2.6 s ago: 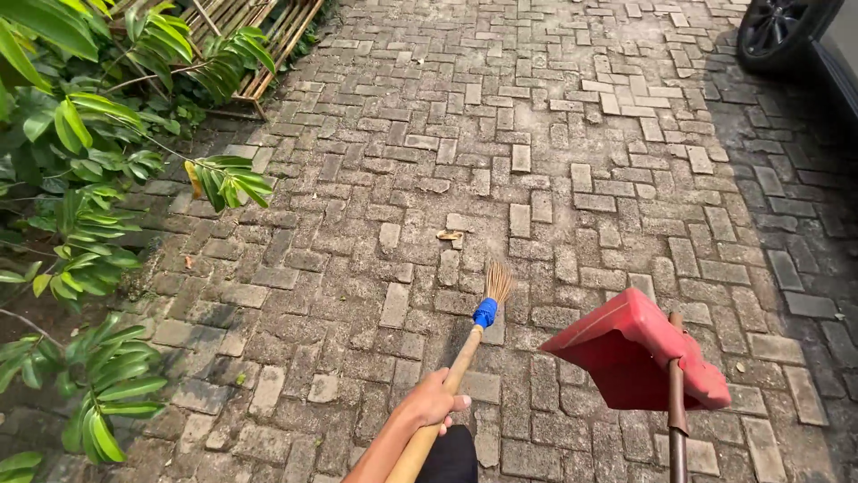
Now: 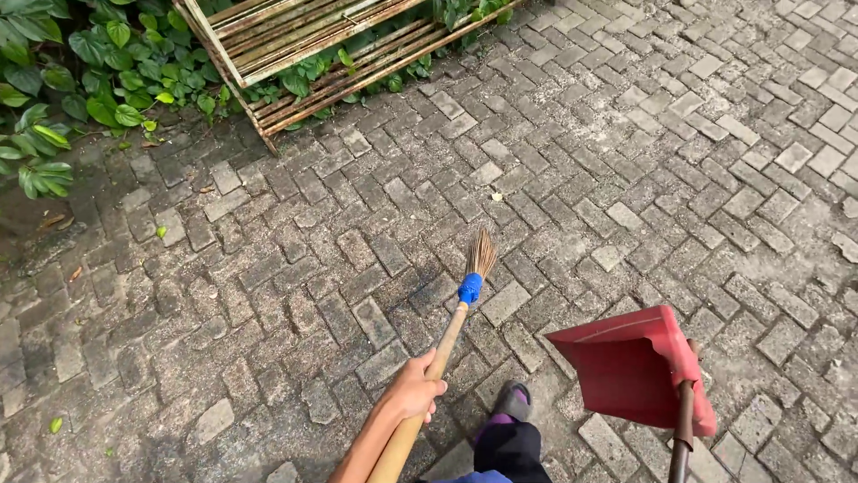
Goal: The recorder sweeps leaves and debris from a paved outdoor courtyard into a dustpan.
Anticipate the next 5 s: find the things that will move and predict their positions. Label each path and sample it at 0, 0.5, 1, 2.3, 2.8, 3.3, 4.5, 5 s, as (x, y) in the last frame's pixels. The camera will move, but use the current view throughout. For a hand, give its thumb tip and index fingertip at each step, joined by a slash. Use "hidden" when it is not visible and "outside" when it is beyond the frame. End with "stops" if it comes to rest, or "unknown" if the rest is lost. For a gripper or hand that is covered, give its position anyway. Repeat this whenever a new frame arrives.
stick broom with wooden handle and blue collar: (450, 335) (549, 207) (488, 188) (288, 282) (221, 280) (98, 328) (125, 148) (99, 190)
red dustpan with brown handle: hidden hidden hidden hidden hidden (297, 172) (242, 120) (229, 112)
left hand: (447, 384)/(431, 343) (558, 230)/(539, 217) (496, 201)/(482, 195) (299, 292)/(289, 295) (236, 296)/(219, 296) (118, 335)/(106, 337) (130, 153)/(125, 156) (107, 181)/(104, 187)

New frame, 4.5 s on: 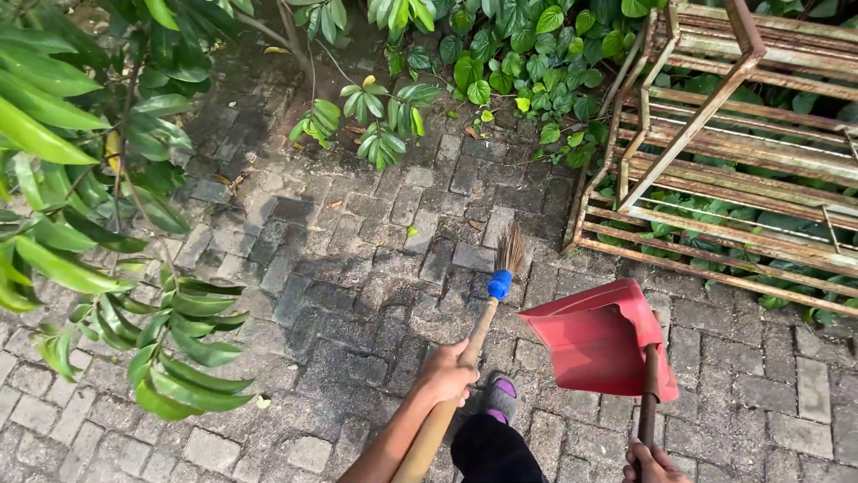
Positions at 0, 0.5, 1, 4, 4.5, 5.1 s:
stick broom with wooden handle and blue collar: (476, 342) (411, 313) (424, 284) (505, 146) (532, 131) (545, 119)
red dustpan with brown handle: (603, 342) (594, 296) (572, 285) (557, 168) (564, 177) (543, 177)
left hand: (476, 376)/(466, 338) (425, 317)/(416, 301) (441, 297)/(417, 277) (518, 141)/(496, 144) (540, 125)/(520, 125) (553, 118)/(532, 118)
right hand: (632, 438)/(632, 455) (656, 383)/(653, 383) (637, 357)/(637, 359) (623, 197)/(622, 200) (624, 205)/(625, 208) (621, 192)/(621, 194)

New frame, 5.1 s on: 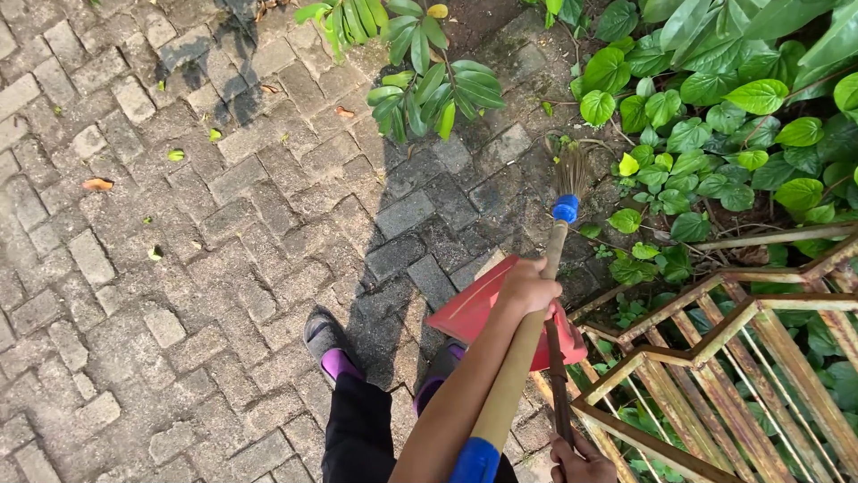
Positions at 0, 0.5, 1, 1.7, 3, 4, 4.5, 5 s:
stick broom with wooden handle and blue collar: (546, 279) (334, 305) (366, 279) (187, 229) (94, 245) outside outside outside
red dustpan with brown handle: (503, 317) (508, 316) (480, 313) (374, 310) (289, 326) (111, 431) outside outside
left hand: (549, 294)/(539, 258) (339, 337)/(330, 298) (367, 303)/(361, 262) (191, 257)/(200, 216) (96, 262)/(118, 225) outside outside outside
right hand: (548, 431)/(550, 426) (545, 426)/(543, 430) (516, 419)/(513, 421) (372, 422)/(374, 419) (267, 449)/(272, 448) outside outside outside

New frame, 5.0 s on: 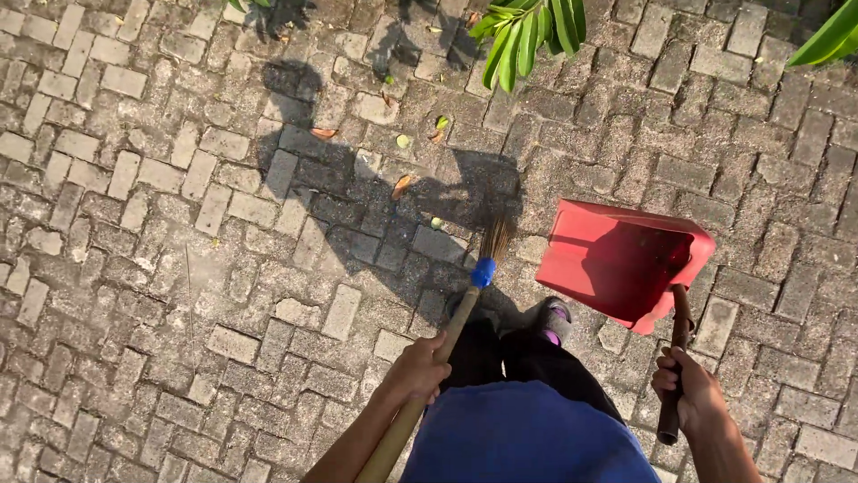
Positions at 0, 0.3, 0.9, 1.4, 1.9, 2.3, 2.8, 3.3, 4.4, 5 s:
stick broom with wooden handle and blue collar: (449, 338) (316, 331) (418, 292) (300, 249) (340, 176) (231, 155) (255, 161) (141, 142) (241, 58) (348, 49)
red dustpan with brown handle: (625, 266) (640, 277) (581, 217) (502, 141) (474, 95) (475, 103) (429, 135) (402, 98) (489, 83) (487, 95)
left hand: (440, 371)/(441, 336) (318, 361)/(319, 338) (424, 317)/(413, 279) (296, 277)/(299, 257) (326, 207)/(344, 183) (225, 174)/(236, 152) (233, 186)/(254, 163) (127, 170)/(144, 146) (244, 63)/(249, 50) (339, 60)/(353, 55)
right hand: (668, 349)/(668, 353) (685, 365)/(682, 367) (628, 289)/(628, 293) (541, 203)/(545, 205) (487, 169)/(492, 170) (465, 191)/(467, 196) (422, 212)/(422, 216) (401, 186)/(403, 189) (516, 149)/(519, 154) (509, 153)/(510, 155)

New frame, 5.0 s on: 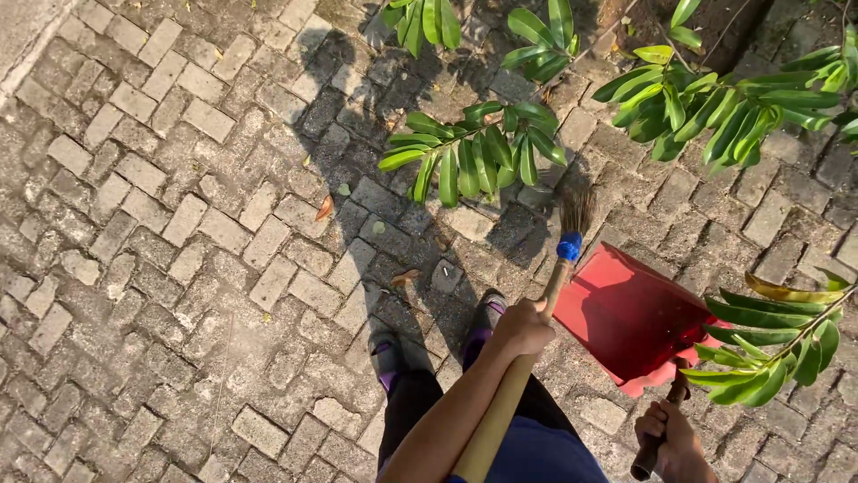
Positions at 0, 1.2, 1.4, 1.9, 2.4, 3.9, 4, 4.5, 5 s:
stick broom with wooden handle and blue collar: (544, 309) (287, 345) (167, 302) (250, 356) (148, 332) (43, 318) (1, 268) outside outside
red dustpan with brown handle: (635, 318) (538, 328) (504, 336) (486, 386) (474, 417) (324, 407) (314, 400) (259, 346) (273, 280)
orange dry leaf: (405, 276) (405, 276) (405, 276) (405, 276) (405, 276) (405, 276) (176, 175) (95, 85) (95, 85)
left hand: (540, 333)/(541, 304) (270, 366)/(299, 340) (145, 334)/(179, 303) (211, 393)/(250, 352) (117, 389)/(151, 336) (16, 338)/(69, 309) outside/(23, 257) outside outside
right hand: (653, 398)/(657, 407) (538, 422)/(533, 434) (496, 438)/(490, 447) (467, 479)/outside outside outside outside (221, 427)/(207, 437) (238, 365)/(226, 370)

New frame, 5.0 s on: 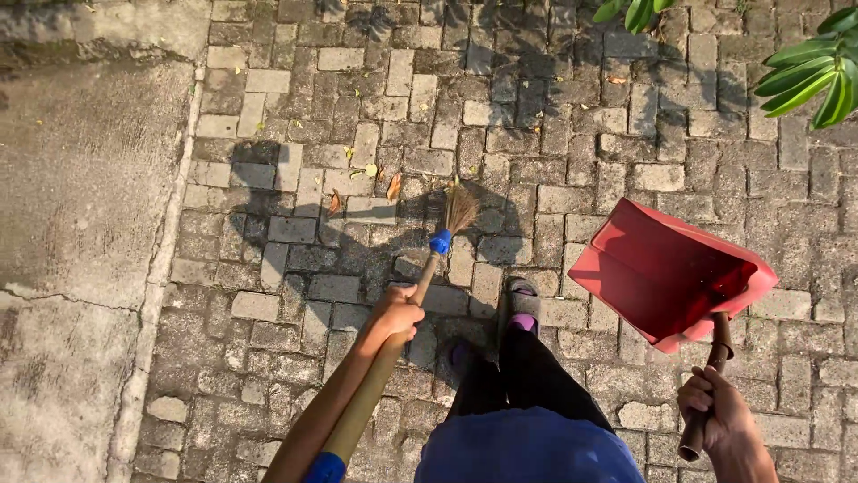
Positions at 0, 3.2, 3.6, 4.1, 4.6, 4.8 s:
stick broom with wooden handle and blue collar: (414, 302) (715, 19) (621, 26) (675, 9) (627, 40) (557, 58)
red dustpan with brown handle: (672, 274) hidden hidden (684, 143) (699, 157) (691, 154)
left hand: (419, 316)/(417, 288) outside/(736, 13) (641, 17)/(636, 27) (692, 10)/(668, 6) (646, 37)/(647, 34) (568, 70)/(553, 63)

